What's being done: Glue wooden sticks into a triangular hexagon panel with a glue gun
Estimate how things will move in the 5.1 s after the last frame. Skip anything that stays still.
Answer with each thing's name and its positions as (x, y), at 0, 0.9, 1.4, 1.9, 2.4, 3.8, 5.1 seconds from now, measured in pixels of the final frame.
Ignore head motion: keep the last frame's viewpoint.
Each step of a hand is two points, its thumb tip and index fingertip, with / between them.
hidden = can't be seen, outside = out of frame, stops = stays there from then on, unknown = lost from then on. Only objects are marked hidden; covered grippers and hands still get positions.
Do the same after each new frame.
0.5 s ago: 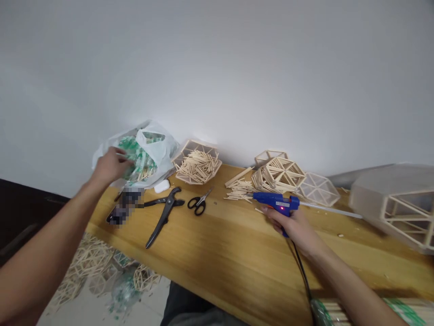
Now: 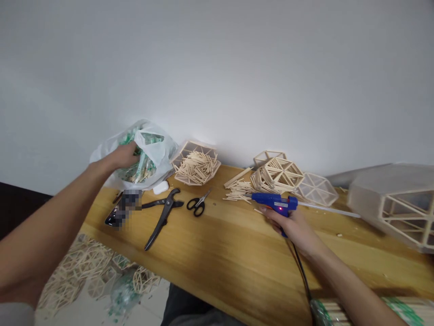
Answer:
blue hot glue gun: (276, 203) (276, 204) (275, 204) (275, 203) (275, 199) (231, 192) (232, 194)
short wooden stick: (258, 211) (258, 211) (258, 211) (258, 211) (258, 211) (259, 212) (270, 198)
left hand: (144, 155)/(140, 147) (137, 153)/(140, 144) (112, 199)/(109, 198) (99, 173)/(94, 179) (132, 145)/(128, 146) (243, 201)/(238, 206) (239, 196)/(232, 209)
right hand: (259, 207)/(273, 216) (258, 208)/(270, 216) (258, 208)/(268, 215) (259, 208)/(271, 215) (261, 206)/(265, 210) (267, 213)/(261, 215) (269, 198)/(267, 199)

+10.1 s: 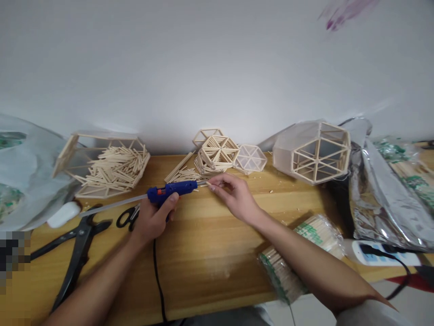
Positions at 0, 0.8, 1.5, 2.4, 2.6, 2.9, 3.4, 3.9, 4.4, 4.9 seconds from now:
blue hot glue gun: (168, 192) (167, 192) (169, 192) (169, 192) (170, 193) (169, 192) (168, 193) (166, 193) (164, 190) (155, 191)
left hand: (175, 194)/(171, 210) (175, 193)/(175, 206) (176, 193)/(171, 212) (178, 194)/(177, 207) (178, 194)/(174, 211) (178, 194)/(177, 205) (177, 194)/(172, 212) (174, 193)/(173, 210) (175, 189)/(174, 205) (139, 181)/(175, 196)

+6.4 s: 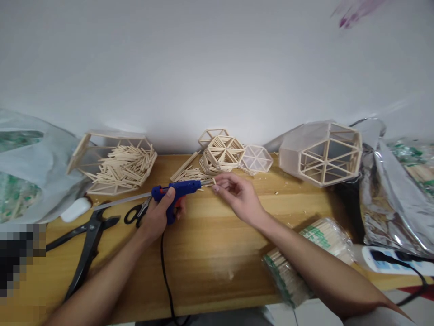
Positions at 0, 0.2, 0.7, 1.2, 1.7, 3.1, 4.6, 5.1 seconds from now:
left hand: (176, 187)/(183, 207) (178, 188)/(181, 210) (176, 188)/(176, 213) (180, 187)/(174, 210) (186, 189)/(181, 203) (192, 198)/(188, 199) (190, 197)/(188, 201) (189, 196)/(181, 209)
right hand: (212, 188)/(214, 181) (215, 184)/(215, 175) (213, 187)/(217, 175) (213, 188)/(214, 178) (213, 187)/(218, 172) (212, 189)/(213, 189) stops

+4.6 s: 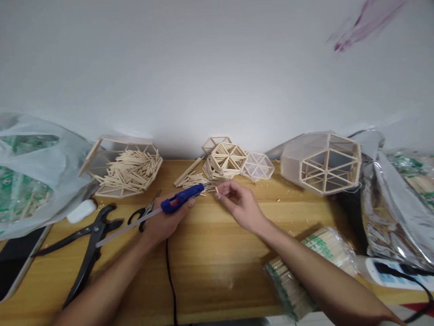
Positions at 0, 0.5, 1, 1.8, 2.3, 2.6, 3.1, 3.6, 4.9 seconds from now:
blue hot glue gun: (180, 198) (181, 200) (181, 201) (176, 198) (177, 198) (176, 198) (178, 200) (172, 195) (174, 195)
short wooden stick: (218, 191) (219, 190) (218, 190) (217, 191) (217, 191) (219, 191) (224, 192) (223, 191) (206, 198)
left hand: (194, 201)/(191, 205) (193, 200)/(185, 213) (193, 201)/(186, 215) (188, 198)/(188, 216) (186, 197)/(188, 217) (187, 198)/(188, 217) (190, 198)/(187, 217) (183, 193)/(185, 211) (198, 201)/(187, 206)
right hand: (214, 194)/(217, 193) (215, 193)/(218, 192) (217, 193)/(217, 192) (216, 193)/(216, 192) (214, 194)/(216, 192) (219, 192)/(215, 187) (219, 188)/(219, 192) (222, 186)/(218, 190) (214, 200)/(209, 201)

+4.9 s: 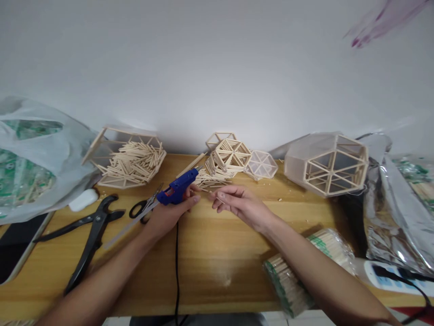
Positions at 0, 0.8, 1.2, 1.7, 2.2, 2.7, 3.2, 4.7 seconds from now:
blue hot glue gun: (176, 188) (176, 187) (176, 187) (178, 187) (178, 186) (183, 189) (183, 191) (185, 195)
short wooden stick: (209, 193) (202, 203) (196, 206) (195, 206) (194, 205) (194, 211) (191, 215) (197, 212)
right hand: (217, 195)/(212, 197) (214, 204)/(206, 201) (217, 195)/(215, 198) (216, 195)/(222, 211) (214, 206)/(213, 207) (204, 217)/(220, 232) outside (228, 173)/(226, 175)

